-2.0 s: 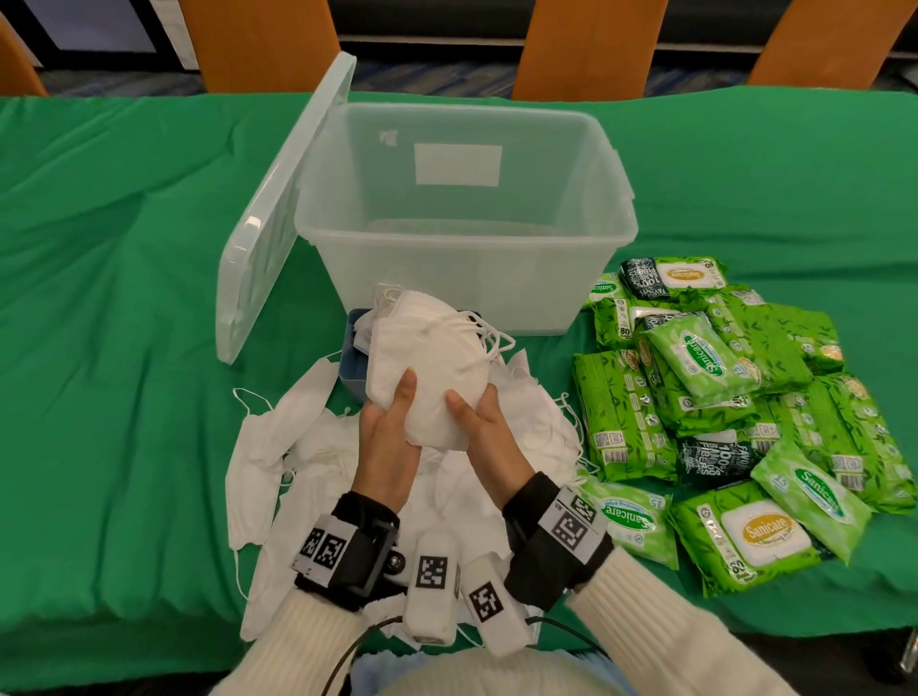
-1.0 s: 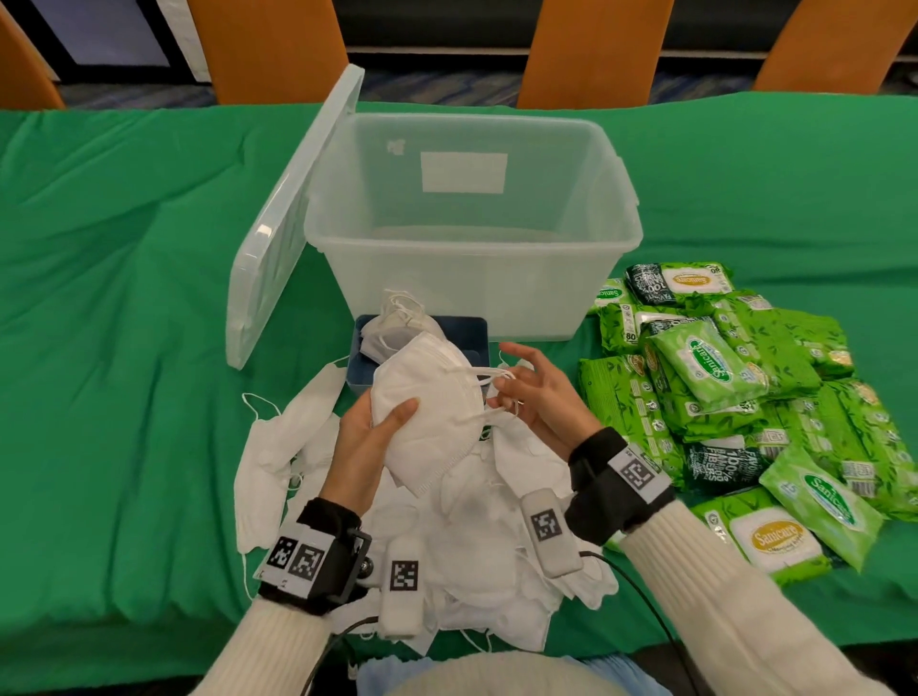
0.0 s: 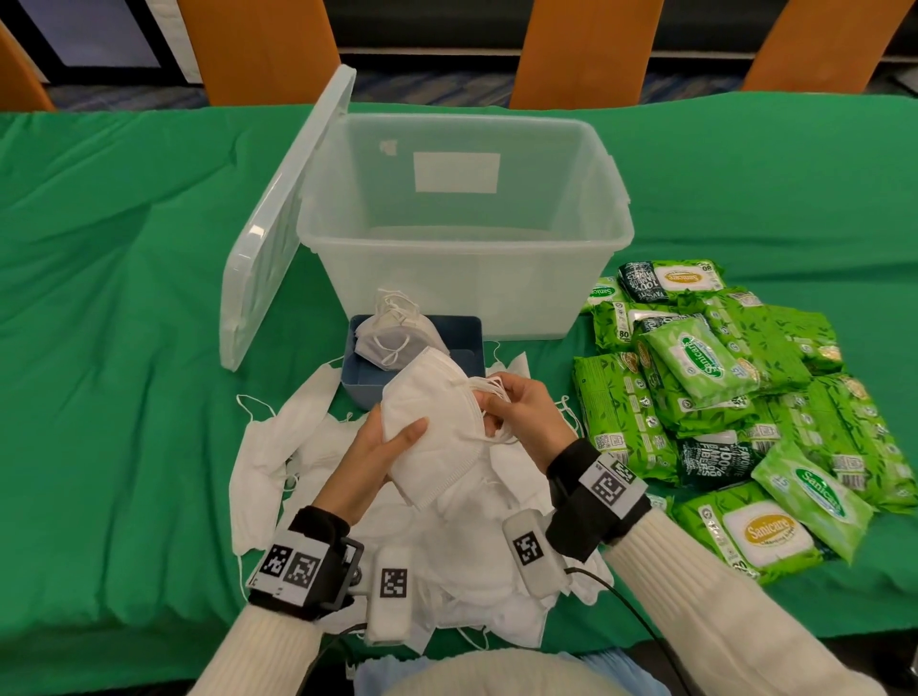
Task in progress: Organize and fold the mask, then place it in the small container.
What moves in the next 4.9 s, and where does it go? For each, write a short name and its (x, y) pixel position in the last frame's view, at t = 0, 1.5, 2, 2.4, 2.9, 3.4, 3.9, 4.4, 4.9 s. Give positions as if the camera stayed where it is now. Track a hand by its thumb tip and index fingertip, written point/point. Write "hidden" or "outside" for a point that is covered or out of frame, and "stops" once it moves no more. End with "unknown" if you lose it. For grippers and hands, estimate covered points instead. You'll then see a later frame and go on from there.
stack of folded white masks: (433, 422) (363, 467) (375, 460) (392, 447) (402, 409) (408, 389) (425, 406) (402, 408) (354, 478)
folded white mask: hidden (520, 410) (525, 403) (569, 374) (474, 370) (414, 386) hidden hidden hidden
left hand: (420, 412)/(411, 389) (345, 459)/(347, 438) (350, 446)/(357, 430) (366, 429)/(369, 414) (392, 392)/(390, 373) (405, 383)/(395, 367) (430, 408)/(412, 373) (397, 405)/(390, 382) (343, 469)/(343, 453)
right hand: (476, 394)/(472, 394) (577, 413)/(572, 403) (547, 396)/(560, 391) (602, 339)/(613, 338) (487, 411)/(486, 386) (418, 433)/(431, 432) (443, 405)/(445, 363) (482, 376)/(481, 343) (495, 440)/(500, 422)

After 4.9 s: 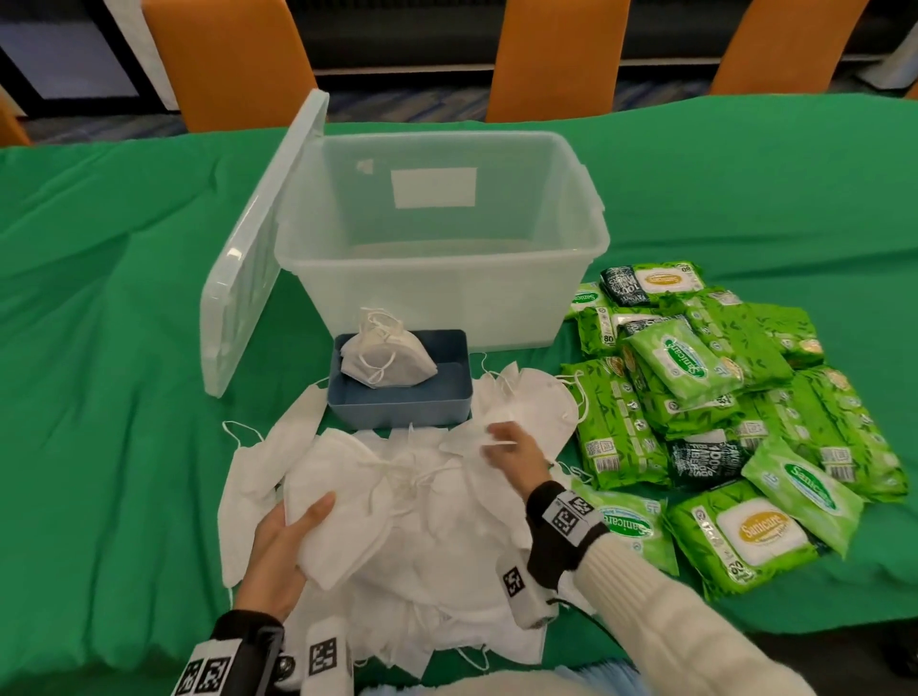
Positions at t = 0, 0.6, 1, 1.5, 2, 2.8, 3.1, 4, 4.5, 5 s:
stack of folded white masks: (341, 502) (354, 453) (371, 430) (379, 425) (399, 437) (393, 437) (388, 438) (360, 486) (382, 469) (346, 481)
folded white mask: (536, 409) (540, 377) (407, 397) (369, 427) hidden hidden hidden hidden hidden hidden
left hand: (330, 494)/(330, 477) (336, 444)/(332, 427) (363, 412)/(367, 399) (376, 419)/(370, 402) (398, 437)/(384, 413) (385, 433)/(377, 412) (379, 432)/(370, 412) (360, 474)/(345, 458) (385, 456)/(378, 446) (353, 469)/(347, 458)
right hand: (484, 453)/(489, 435) (573, 398)/(571, 382) (441, 442)/(439, 426) (403, 459)/(404, 444) (427, 421)/(435, 373) (428, 421)/(442, 381) (440, 420)/(455, 387) (433, 455)/(440, 432) (524, 457)/(520, 434) (563, 557)/(594, 563)

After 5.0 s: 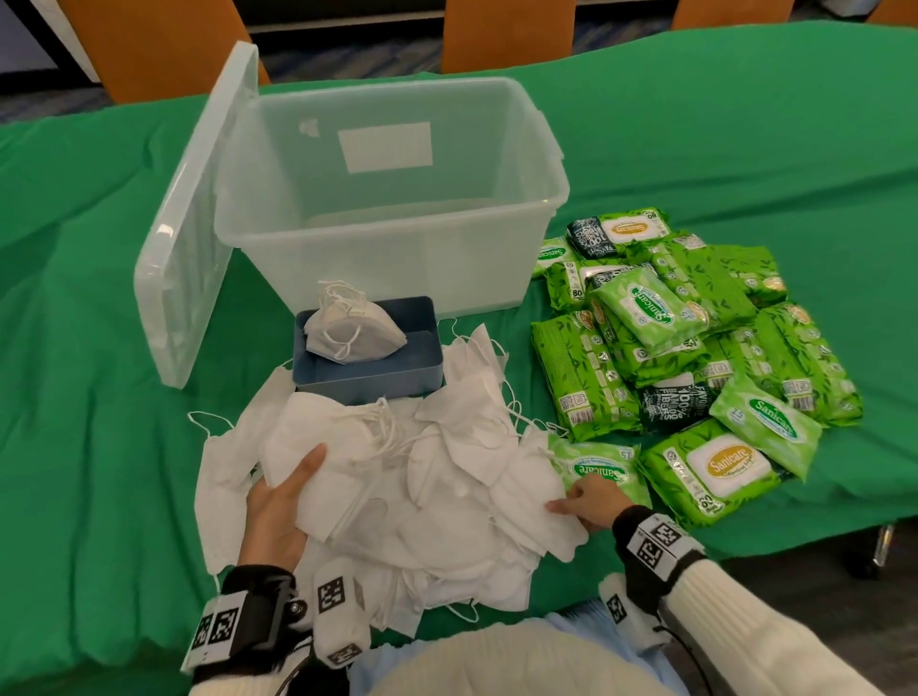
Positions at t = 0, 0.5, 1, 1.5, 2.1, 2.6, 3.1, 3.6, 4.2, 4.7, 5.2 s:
stack of folded white masks: (318, 459) (270, 471) (259, 468) (302, 461) (370, 413) (341, 429) (361, 428) (354, 430) (349, 479) (340, 479) (326, 478)
folded white mask: (539, 501) (569, 386) (462, 463) (440, 453) (370, 406) hidden hidden hidden hidden hidden hidden
left hand: (323, 446)/(318, 437) (267, 457)/(260, 450) (259, 456)/(251, 448) (293, 448)/(290, 440) (306, 412)/(357, 413) (333, 417)/(336, 411) (345, 410)/(341, 402) (336, 414)/(338, 408) (347, 484)/(338, 451) (345, 464)/(334, 453) (326, 465)/(318, 455)
right hand: (544, 510)/(573, 512) (591, 406)/(608, 405) (520, 456)/(501, 447) (458, 443)/(463, 430) (374, 445)/(355, 434) (360, 478)/(332, 448) (389, 431)/(377, 354) (417, 397)/(409, 355) (393, 482)/(401, 475) (434, 449)/(422, 418) (497, 425)/(502, 399)

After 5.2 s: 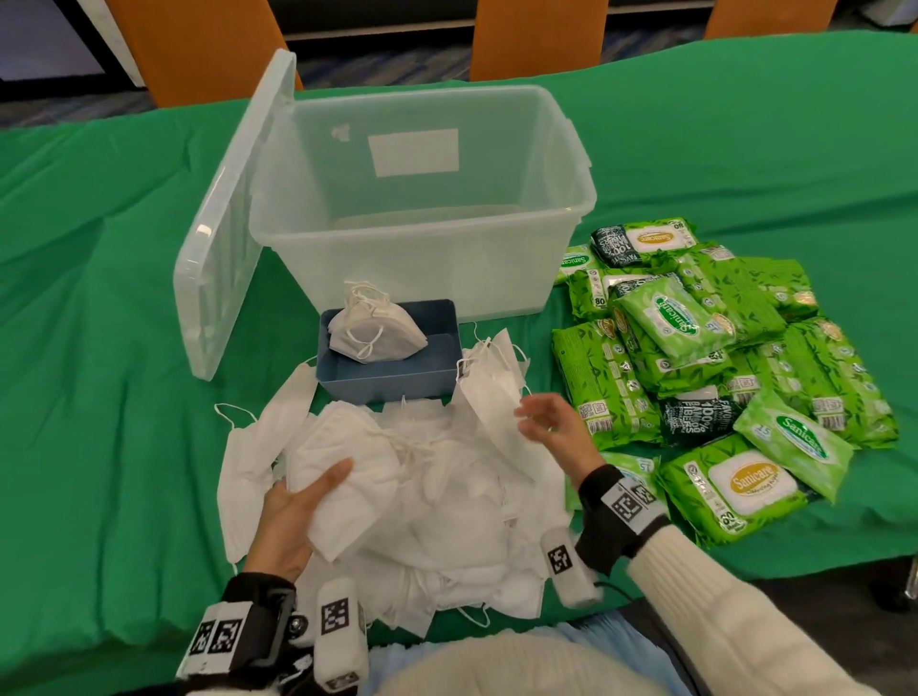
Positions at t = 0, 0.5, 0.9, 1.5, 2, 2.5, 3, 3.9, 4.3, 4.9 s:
stack of folded white masks: (346, 474) (288, 479) (284, 474) (300, 476) (358, 444) (413, 454) (405, 450) (363, 428) (357, 411) (307, 452)
long flat white mask: (502, 406) (544, 408) (530, 398) stops
folded white mask: hidden (518, 499) (515, 486) (523, 414) (508, 441) (418, 446) (408, 447) hidden hidden hidden
left hand: (347, 461)/(339, 451) (293, 460)/(286, 455) (285, 457)/(279, 450) (295, 460)/(292, 457) (361, 429)/(346, 420) (361, 429)/(384, 443) (406, 429)/(401, 422) (369, 425)/(353, 407) (350, 395)/(343, 385) (301, 432)/(295, 428)
right hand: (515, 430)/(522, 404) (536, 390)/(549, 369) (520, 474)/(525, 461) (550, 410)/(557, 402) (504, 403)/(509, 395) (411, 391)/(421, 384) (398, 404)/(410, 383) (419, 430)/(409, 381) (440, 396)/(432, 345) (437, 469)/(414, 469)

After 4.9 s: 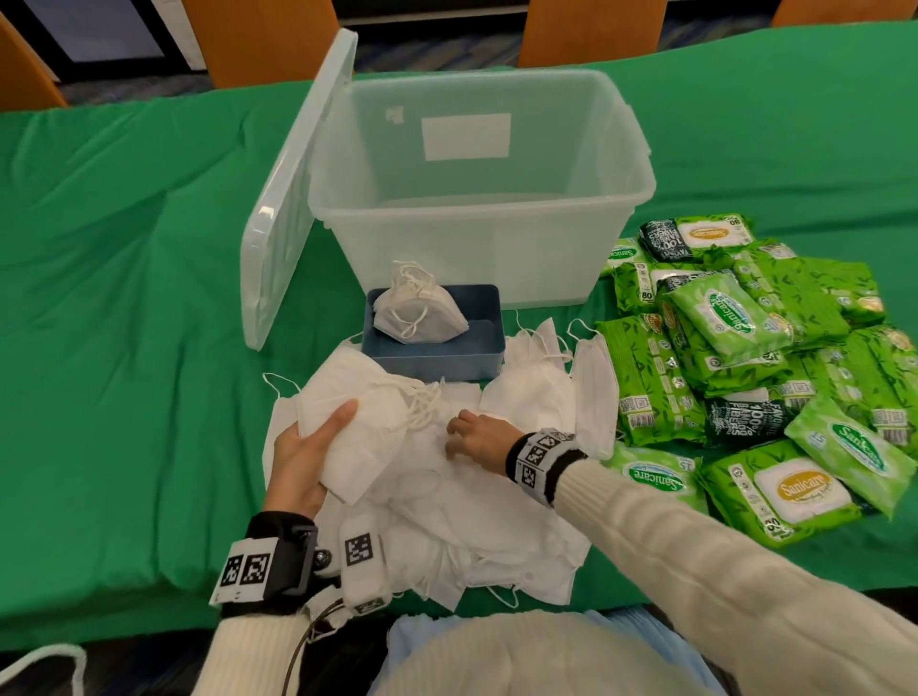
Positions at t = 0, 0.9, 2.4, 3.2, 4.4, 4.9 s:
stack of folded white masks: (356, 420) (362, 424) (413, 415) (383, 414) (435, 325) (479, 271)
folded white mask: (480, 452) (499, 369) (418, 409) hidden hidden hidden
left hand: (351, 400)/(345, 397) (361, 405)/(352, 401) (412, 400)/(402, 385) (376, 397)/(372, 388) (423, 317)/(428, 317) (407, 304)/(401, 310)
right hand: (473, 450)/(451, 448) (516, 349)/(534, 345) (434, 415)/(431, 347) (450, 416)/(454, 346) (448, 344)/(455, 321) (491, 286)/(500, 265)

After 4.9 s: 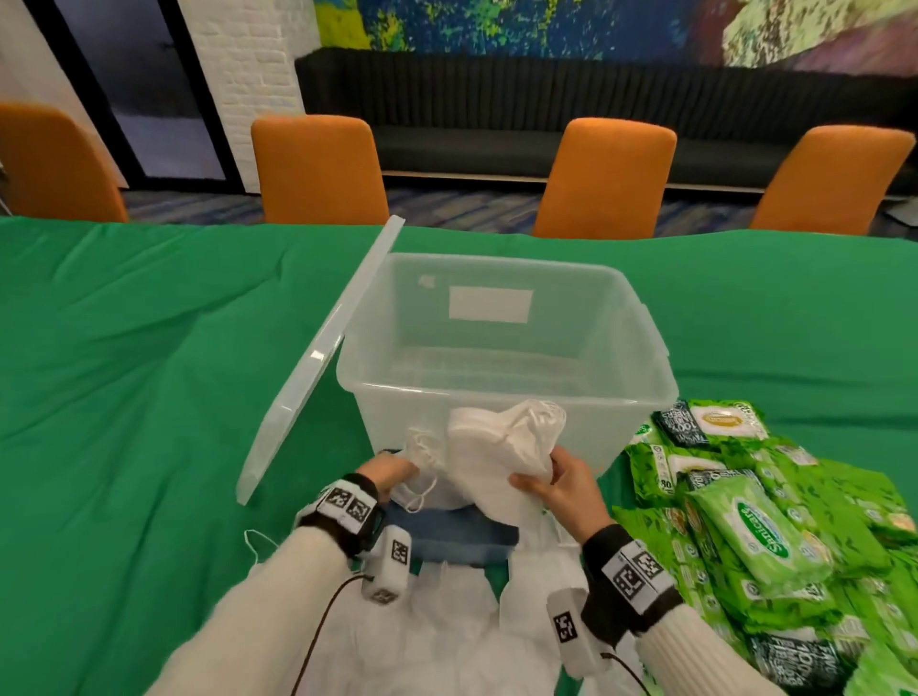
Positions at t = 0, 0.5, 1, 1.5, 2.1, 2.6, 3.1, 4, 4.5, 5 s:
stack of folded white masks: (499, 459) (450, 486) (420, 483) (416, 486) (421, 488) (424, 489) stops
small bundle of folded white masks: (430, 478) (421, 482) (399, 475) hidden hidden hidden hidden hidden hidden hidden
long flat white mask: hidden hidden hidden hidden hidden hidden hidden outside outside (402, 688)
folded white mask: hidden hidden hidden hidden hidden hidden hidden outside outside (538, 681)
left hand: (417, 475)/(409, 478) (417, 456)/(427, 458) (410, 449)/(419, 445) (360, 501)/(366, 502) (368, 502)/(393, 511) (376, 510)/(399, 507) (373, 513)/(397, 506) outside/(379, 665) outside/(393, 673) (375, 692)/(379, 666)
right hand: (510, 478)/(521, 455) (470, 500)/(467, 468) (446, 490)/(439, 473) (446, 488)/(447, 468) (437, 502)/(473, 466) (453, 527)/(473, 476) (457, 517)/(473, 478) (488, 694)/(485, 664) outside/(498, 675) outside/(549, 666)

